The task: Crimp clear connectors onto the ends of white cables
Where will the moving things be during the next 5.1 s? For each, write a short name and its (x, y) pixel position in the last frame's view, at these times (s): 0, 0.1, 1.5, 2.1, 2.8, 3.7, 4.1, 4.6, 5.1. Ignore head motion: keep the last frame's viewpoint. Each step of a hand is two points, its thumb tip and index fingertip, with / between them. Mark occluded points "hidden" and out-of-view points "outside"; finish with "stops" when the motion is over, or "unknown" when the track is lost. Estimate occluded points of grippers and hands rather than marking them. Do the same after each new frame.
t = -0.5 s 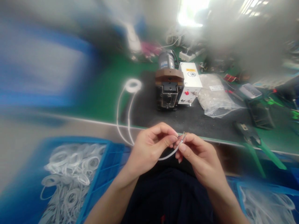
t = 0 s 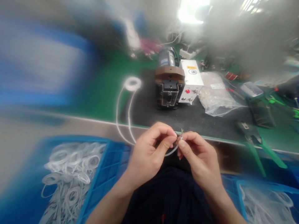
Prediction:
left hand: (174, 138)/(174, 139) (172, 138)/(172, 137) (182, 147)/(185, 142) (182, 147)/(183, 142) (181, 146)/(181, 144) (182, 148)/(183, 149) (182, 149)/(183, 148) stops
right hand: (179, 144)/(178, 144) (178, 143)/(178, 144) (180, 147)/(180, 145) (184, 148)/(187, 145) (187, 145)/(188, 149) (188, 147)/(188, 144) (188, 147)/(190, 148) (189, 148)/(190, 151) (186, 150)/(188, 151)

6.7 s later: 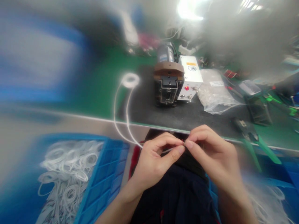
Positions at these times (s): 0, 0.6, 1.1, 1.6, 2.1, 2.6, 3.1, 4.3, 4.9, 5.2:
left hand: (182, 151)/(185, 147) (181, 148)/(183, 148) (178, 144)/(178, 145) (179, 146)/(178, 148) (180, 147)/(178, 150) (180, 148)/(180, 151) (179, 148)/(179, 152) (184, 147)/(182, 152) (186, 146)/(185, 150) (186, 146)/(185, 151)
right hand: (187, 146)/(190, 148) (184, 140)/(187, 144) (183, 145)/(185, 150) (184, 145)/(185, 150) (185, 146)/(185, 150) (181, 148)/(181, 145) (184, 145)/(185, 151) (187, 142)/(188, 148) (187, 146)/(190, 146) (189, 140)/(190, 147)

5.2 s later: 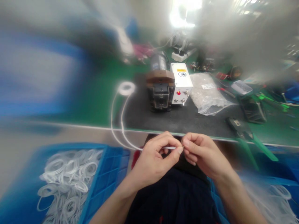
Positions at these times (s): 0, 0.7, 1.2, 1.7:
left hand: (180, 149)/(179, 154) (181, 145)/(184, 146) (180, 142)/(180, 147) (181, 143)/(180, 148)
right hand: (182, 143)/(184, 149) (186, 138)/(188, 146) (190, 136)/(191, 143) (185, 140)/(186, 146)

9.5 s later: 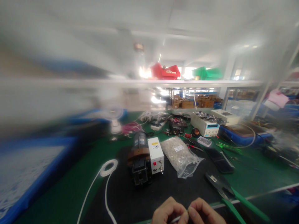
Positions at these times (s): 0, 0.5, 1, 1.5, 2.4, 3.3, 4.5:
coiled white cable: hidden hidden (109, 220) (136, 195) (154, 188) stops
green-handled crimping pliers: (227, 195) (227, 195) (227, 195) (231, 198) (231, 209) (227, 210) (227, 212)

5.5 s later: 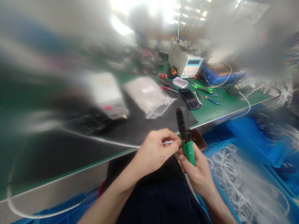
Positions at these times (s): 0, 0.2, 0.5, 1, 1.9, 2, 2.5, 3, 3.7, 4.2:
coiled white cable: (94, 138) (92, 139) (81, 151) (44, 174) (30, 183) (30, 185) (18, 189) (17, 188) (26, 184) (26, 185)
green-handled crimping pliers: (186, 139) (203, 135) (210, 133) (190, 123) hidden hidden hidden (172, 129) stops
clear connector: hidden hidden hidden hidden hidden hidden hidden (147, 140) (138, 153) (137, 161)
left hand: (179, 142)/(180, 145) (177, 141)/(177, 145) (167, 143)/(167, 148) (131, 154)/(133, 160) (129, 159)/(134, 164) (128, 159)/(134, 164) (123, 157)/(128, 166) (124, 158)/(131, 162) (132, 158)/(137, 163) (133, 164)/(137, 168)
right hand: (181, 154)/(182, 149) (192, 147)/(194, 141) (200, 144)/(210, 137) (188, 133)/(199, 120) (166, 104)/(171, 106) (166, 104)/(171, 107) (158, 121)/(163, 124) (147, 140)/(148, 141) (137, 155)/(140, 155) (137, 162)/(139, 162)

